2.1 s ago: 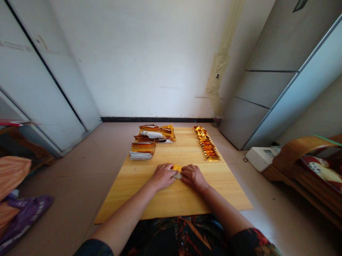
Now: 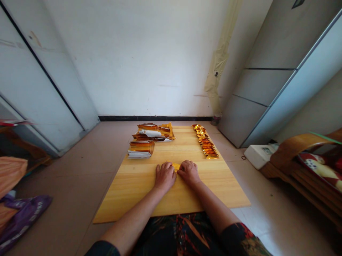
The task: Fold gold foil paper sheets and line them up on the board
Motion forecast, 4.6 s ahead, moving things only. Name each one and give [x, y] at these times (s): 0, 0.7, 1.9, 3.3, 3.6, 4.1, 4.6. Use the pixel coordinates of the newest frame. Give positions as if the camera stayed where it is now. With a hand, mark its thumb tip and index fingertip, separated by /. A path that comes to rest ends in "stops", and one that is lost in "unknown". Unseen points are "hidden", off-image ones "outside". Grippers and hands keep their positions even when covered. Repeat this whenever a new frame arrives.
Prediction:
left hand: [174, 172]/[174, 172] [173, 173]/[174, 171] [172, 173]/[176, 173] [169, 178]/[174, 176] stops
right hand: [179, 170]/[181, 171] [183, 169]/[181, 170] [183, 168]/[179, 167] [179, 176]/[177, 176] [179, 176]/[177, 174] [179, 174]/[176, 174] [178, 174]/[173, 170]

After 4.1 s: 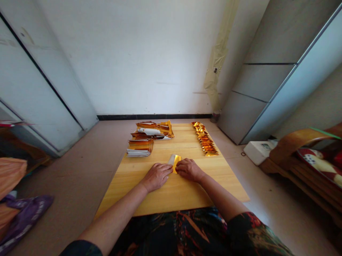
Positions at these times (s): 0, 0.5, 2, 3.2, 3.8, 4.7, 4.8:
left hand: [167, 176]/[175, 171] [167, 177]/[175, 171] [170, 173]/[169, 175] [172, 172]/[171, 173] [172, 171]/[171, 173] stops
right hand: [178, 171]/[175, 171] [177, 172]/[173, 167] [179, 173]/[177, 171] [175, 172]/[175, 171] [177, 172]/[175, 170] [174, 165]/[176, 167] [174, 166]/[176, 167]

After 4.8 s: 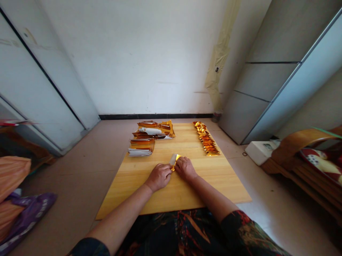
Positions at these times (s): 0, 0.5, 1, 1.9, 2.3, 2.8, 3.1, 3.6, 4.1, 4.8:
left hand: [169, 173]/[172, 175] [169, 175]/[172, 175] [169, 176]/[174, 173] [170, 175]/[174, 174] [171, 175]/[173, 175] [171, 174]/[174, 175] [171, 174]/[173, 175] [173, 169]/[172, 171] [166, 166]/[167, 169] [168, 167]/[168, 169]

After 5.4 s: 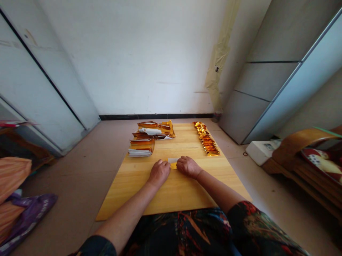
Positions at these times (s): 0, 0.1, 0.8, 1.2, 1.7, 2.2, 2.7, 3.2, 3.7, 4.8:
right hand: [178, 166]/[179, 168] [178, 167]/[178, 168] [176, 168]/[175, 164] [176, 165]/[177, 167] [179, 167]/[177, 167] [177, 164]/[178, 164] stops

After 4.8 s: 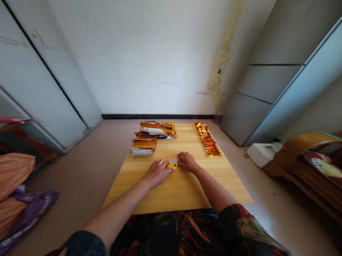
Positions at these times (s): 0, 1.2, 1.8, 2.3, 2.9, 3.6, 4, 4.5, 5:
right hand: [179, 163]/[178, 163] [179, 163]/[179, 164] [181, 162]/[180, 163] [180, 164]/[178, 162] [178, 166]/[178, 162] [181, 163]/[177, 161] [178, 170]/[176, 168] [179, 170]/[177, 171] [177, 174]/[174, 173]

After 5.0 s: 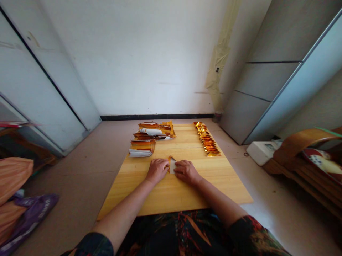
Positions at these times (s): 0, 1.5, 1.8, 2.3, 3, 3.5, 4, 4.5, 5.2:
right hand: [176, 175]/[173, 173] [172, 173]/[168, 168] [171, 171]/[170, 169] [169, 170]/[169, 171] [169, 167]/[172, 170] [171, 168]/[172, 168] [169, 167]/[172, 168] [173, 170]/[173, 171] [171, 171]/[169, 171]

